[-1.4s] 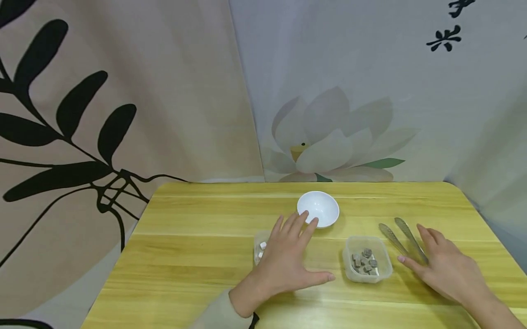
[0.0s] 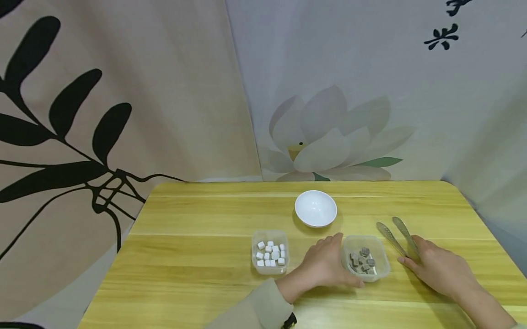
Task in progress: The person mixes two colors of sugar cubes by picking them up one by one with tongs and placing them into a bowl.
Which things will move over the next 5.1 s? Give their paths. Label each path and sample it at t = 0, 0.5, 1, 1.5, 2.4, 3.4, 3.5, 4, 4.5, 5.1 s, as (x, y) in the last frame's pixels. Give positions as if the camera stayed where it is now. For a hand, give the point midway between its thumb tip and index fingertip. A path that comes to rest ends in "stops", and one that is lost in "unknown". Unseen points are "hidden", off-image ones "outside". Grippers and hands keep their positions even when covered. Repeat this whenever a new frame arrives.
clear plastic container of brown sugar cubes: (365, 259) (366, 259) (368, 258) (368, 257) (369, 258) (358, 244) (357, 244) (346, 241) (346, 250) (349, 257)
metal tongs: (408, 250) (408, 250) (410, 250) (414, 247) (414, 245) (421, 234) (422, 234) (419, 232) (412, 237) (405, 248)
left hand: (348, 262) (351, 260) (352, 259) (353, 256) (352, 259) (342, 245) (342, 245) (333, 243) (330, 248) (334, 259)
right hand: (401, 247) (402, 247) (405, 248) (408, 243) (409, 243) (418, 238) (418, 237) (413, 233) (406, 239) (398, 253)

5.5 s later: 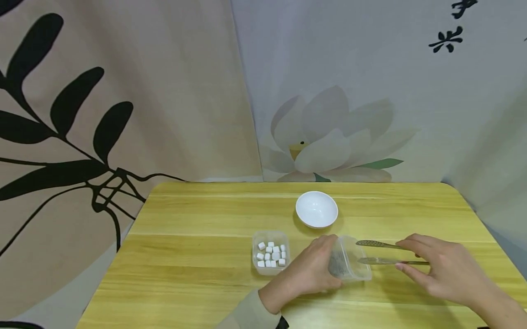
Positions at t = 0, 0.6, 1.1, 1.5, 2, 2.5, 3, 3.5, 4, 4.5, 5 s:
metal tongs: (397, 254) (387, 253) (381, 251) (376, 250) (369, 248) (367, 248) (366, 246) (380, 244) (390, 232) (365, 205) (353, 209)
brown sugar cube: hidden hidden hidden hidden hidden hidden hidden (346, 248) (352, 232) (332, 204) (312, 219)
right hand: (389, 257) (377, 257) (375, 254) (373, 251) (366, 250) (365, 247) (365, 246) (376, 247) (392, 235) (363, 209) (351, 211)

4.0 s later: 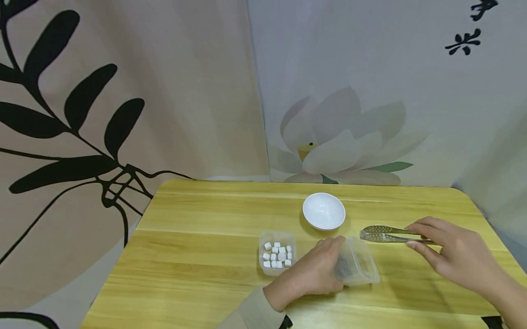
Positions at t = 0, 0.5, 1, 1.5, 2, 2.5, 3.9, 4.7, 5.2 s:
metal tongs: (400, 236) (373, 208) (361, 212) (388, 216) (406, 235) (394, 255) (397, 252) (382, 215) (367, 218)
brown sugar cube: (362, 235) (341, 206) (318, 222) stops
brown sugar cube: hidden hidden hidden hidden hidden hidden (358, 252) (345, 213) (316, 219)
right hand: (401, 240) (372, 212) (359, 213) (384, 218) (401, 238) (389, 257) (394, 255) (379, 219) (365, 221)

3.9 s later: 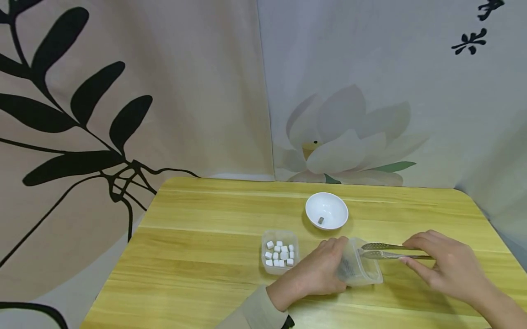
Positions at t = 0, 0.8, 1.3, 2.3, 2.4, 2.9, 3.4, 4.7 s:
metal tongs: (399, 252) (385, 215) (370, 218) (412, 241) (412, 246) (406, 257) (388, 259) (380, 255)
brown sugar cube: (361, 251) (348, 212) (319, 217) stops
right hand: (397, 255) (382, 219) (368, 221) (404, 245) (407, 250) (399, 261) (379, 260) (370, 258)

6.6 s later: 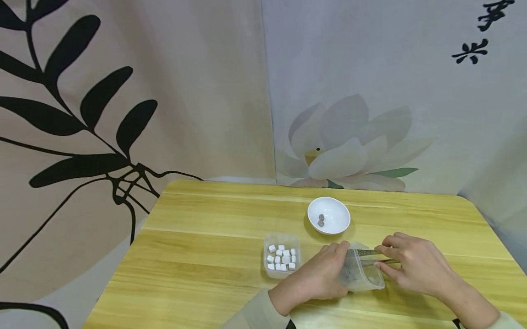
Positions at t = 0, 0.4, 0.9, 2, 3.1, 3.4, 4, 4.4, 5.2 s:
metal tongs: (378, 257) (378, 257) (390, 259) (389, 221) (393, 228) (404, 239) (397, 261) (385, 265) (378, 265)
brown sugar cube: hidden hidden hidden (352, 218) (328, 217) stops
right hand: (371, 258) (371, 259) (382, 261) (386, 224) (388, 229) (400, 241) (391, 263) (378, 267) (372, 267)

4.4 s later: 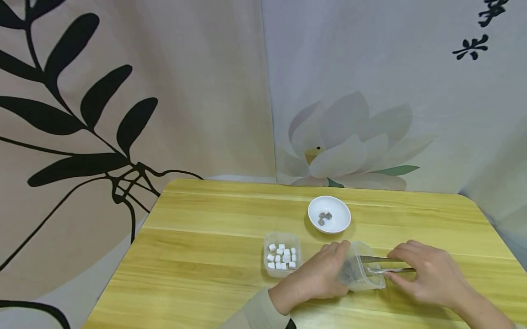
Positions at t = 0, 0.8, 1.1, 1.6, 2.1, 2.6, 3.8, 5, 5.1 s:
metal tongs: (385, 265) (379, 265) (382, 263) (403, 261) (400, 237) (368, 217) (415, 245) (384, 270) (382, 270)
brown sugar cube: hidden hidden hidden (367, 258) (363, 235) (339, 218) (325, 221) stops
right hand: (379, 267) (372, 267) (376, 265) (402, 263) (398, 241) (367, 220) (413, 246) (379, 272) (377, 273)

